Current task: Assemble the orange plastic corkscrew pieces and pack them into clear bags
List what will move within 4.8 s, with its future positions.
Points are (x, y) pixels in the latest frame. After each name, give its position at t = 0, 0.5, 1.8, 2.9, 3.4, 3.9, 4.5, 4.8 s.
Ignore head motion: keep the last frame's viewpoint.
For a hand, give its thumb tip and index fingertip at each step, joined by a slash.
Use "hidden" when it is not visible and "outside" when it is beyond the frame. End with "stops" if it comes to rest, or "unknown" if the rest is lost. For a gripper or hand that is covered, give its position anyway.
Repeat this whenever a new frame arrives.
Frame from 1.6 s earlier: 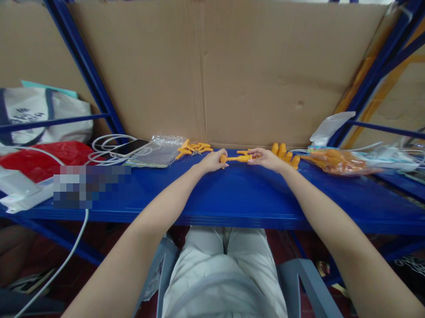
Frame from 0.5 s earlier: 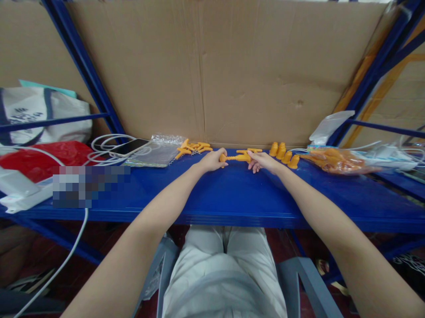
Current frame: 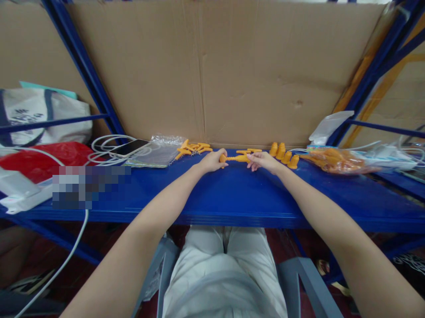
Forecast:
orange corkscrew with sleeve: (237, 158) (236, 158) (239, 159) (241, 160) (240, 158) (241, 157) (249, 145) (245, 152)
left hand: (226, 166)/(225, 158) (226, 165)/(224, 158) (233, 164)/(228, 159) (236, 162)/(230, 157) (237, 161)/(229, 158) (235, 159)/(231, 154) (211, 153)/(211, 140) (197, 158)/(197, 152)
right hand: (242, 155)/(246, 162) (242, 161)/(243, 155) (241, 153)/(245, 160) (247, 153)/(249, 164) (250, 150)/(249, 159) (248, 151)/(247, 159) (246, 148)/(249, 143) (246, 158)/(243, 152)

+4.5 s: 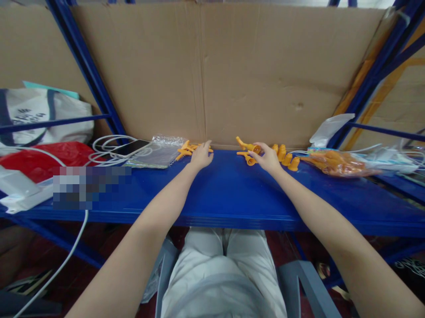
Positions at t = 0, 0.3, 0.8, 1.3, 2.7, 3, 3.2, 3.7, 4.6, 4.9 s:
orange corkscrew with sleeve: (250, 147) (246, 153) stops
orange T-handle corkscrew: hidden (181, 155) (180, 156) (180, 157) (213, 163) (213, 163) (214, 163) (218, 162) (226, 160) (227, 161)
orange corkscrew sleeve: (294, 163) (294, 163) (294, 163) (294, 163) (294, 163) (294, 163) (294, 163) (293, 165) (257, 159) (253, 159)
left hand: (211, 154)/(212, 141) (198, 159)/(197, 152) (197, 158)/(193, 150) (192, 156)/(185, 147) (210, 163)/(217, 158) stops
right hand: (246, 150)/(250, 145) (246, 160)/(244, 153) (246, 163)/(243, 157) (247, 164)/(243, 157) (247, 165)/(241, 158) (249, 158)/(248, 151) (267, 152)/(268, 144) (290, 158)/(291, 157) (254, 165)/(253, 159) (253, 164)/(248, 156)

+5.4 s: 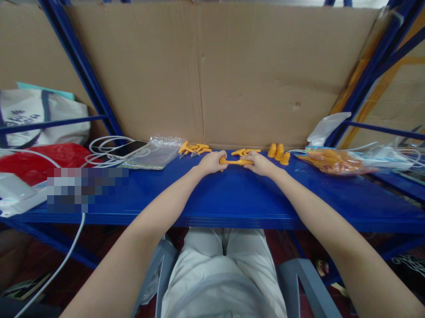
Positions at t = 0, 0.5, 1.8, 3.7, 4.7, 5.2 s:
orange T-handle corkscrew: (228, 162) (226, 160) (224, 157) (233, 151) (231, 154) (231, 154)
left hand: (224, 165)/(225, 159) (224, 163)/(224, 159) (221, 160)/(222, 156) (204, 160)/(204, 153) (206, 158)/(205, 156) (207, 158)/(203, 151)

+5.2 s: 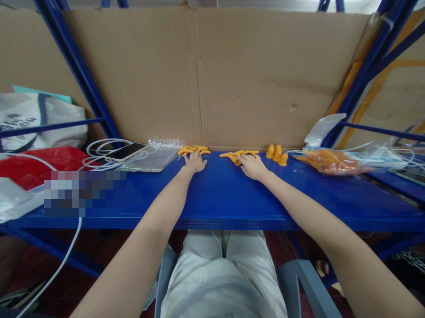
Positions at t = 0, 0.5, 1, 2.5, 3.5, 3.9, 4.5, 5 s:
orange T-handle corkscrew: hidden (193, 154) (201, 164) (211, 164) (224, 160) (225, 160) (225, 160) (230, 163)
orange corkscrew sleeve: (283, 160) (283, 160) (283, 160) hidden (255, 164) (251, 161) (249, 161) (246, 162)
left hand: (205, 159)/(201, 153) (208, 156)/(208, 148) (221, 167)/(223, 167) (208, 165)/(206, 163) (221, 162)/(222, 162) (223, 162)/(224, 161) (221, 162)/(223, 161) (227, 163)/(228, 163)

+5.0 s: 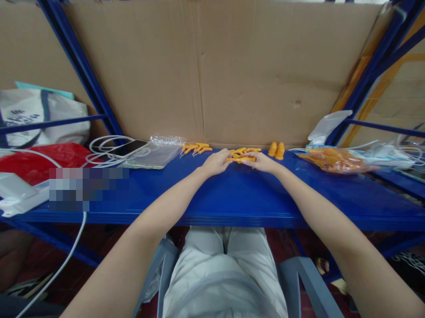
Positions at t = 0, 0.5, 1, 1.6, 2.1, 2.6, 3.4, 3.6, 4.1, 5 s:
orange T-handle corkscrew: (232, 160) (232, 156) (231, 154) (231, 155) (231, 156) (230, 157) (232, 146) (244, 138) (244, 151) (242, 152)
orange corkscrew sleeve: (248, 160) (248, 157) (246, 155) (245, 156) (243, 156) (243, 157) (249, 149) (260, 142) (248, 159) (246, 160)
left hand: (229, 160)/(230, 160) (231, 158)/(231, 157) (230, 156)/(228, 156) (230, 157)/(228, 157) (229, 158)/(227, 158) (229, 157)/(227, 157) (227, 158)/(231, 149) (225, 160)/(229, 150) (224, 162)/(227, 160) (236, 167)/(236, 161)
right hand: (241, 162)/(239, 158) (247, 149)/(246, 158) (247, 149)/(249, 159) (244, 153)/(250, 162) (245, 160)/(244, 152) (244, 159)/(243, 155) (249, 149)/(249, 148) (256, 146)/(258, 138) (252, 157)/(245, 146) (248, 163)/(243, 148)

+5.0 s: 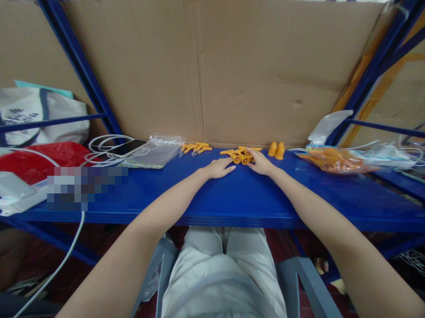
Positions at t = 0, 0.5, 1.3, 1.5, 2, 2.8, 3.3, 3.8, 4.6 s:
stack of clear plastic bags: (153, 153) (153, 153) (153, 153) (153, 153) (153, 152) (176, 139) (170, 157) (169, 159) (162, 157)
left hand: (235, 167)/(236, 161) (236, 166)/(237, 162) (231, 163)/(234, 162) (224, 157)/(225, 160) (185, 158)/(176, 153) (195, 144)/(196, 137) (207, 159)/(212, 164) (212, 160)/(217, 164) (193, 147)/(181, 148)
right hand: (248, 163)/(242, 148) (248, 164)/(241, 149) (244, 164)/(236, 152) (238, 166)/(230, 161) (238, 165)/(233, 158) (239, 164)/(235, 158) (240, 164)/(235, 157) (241, 164)/(236, 156) (241, 168)/(231, 169)

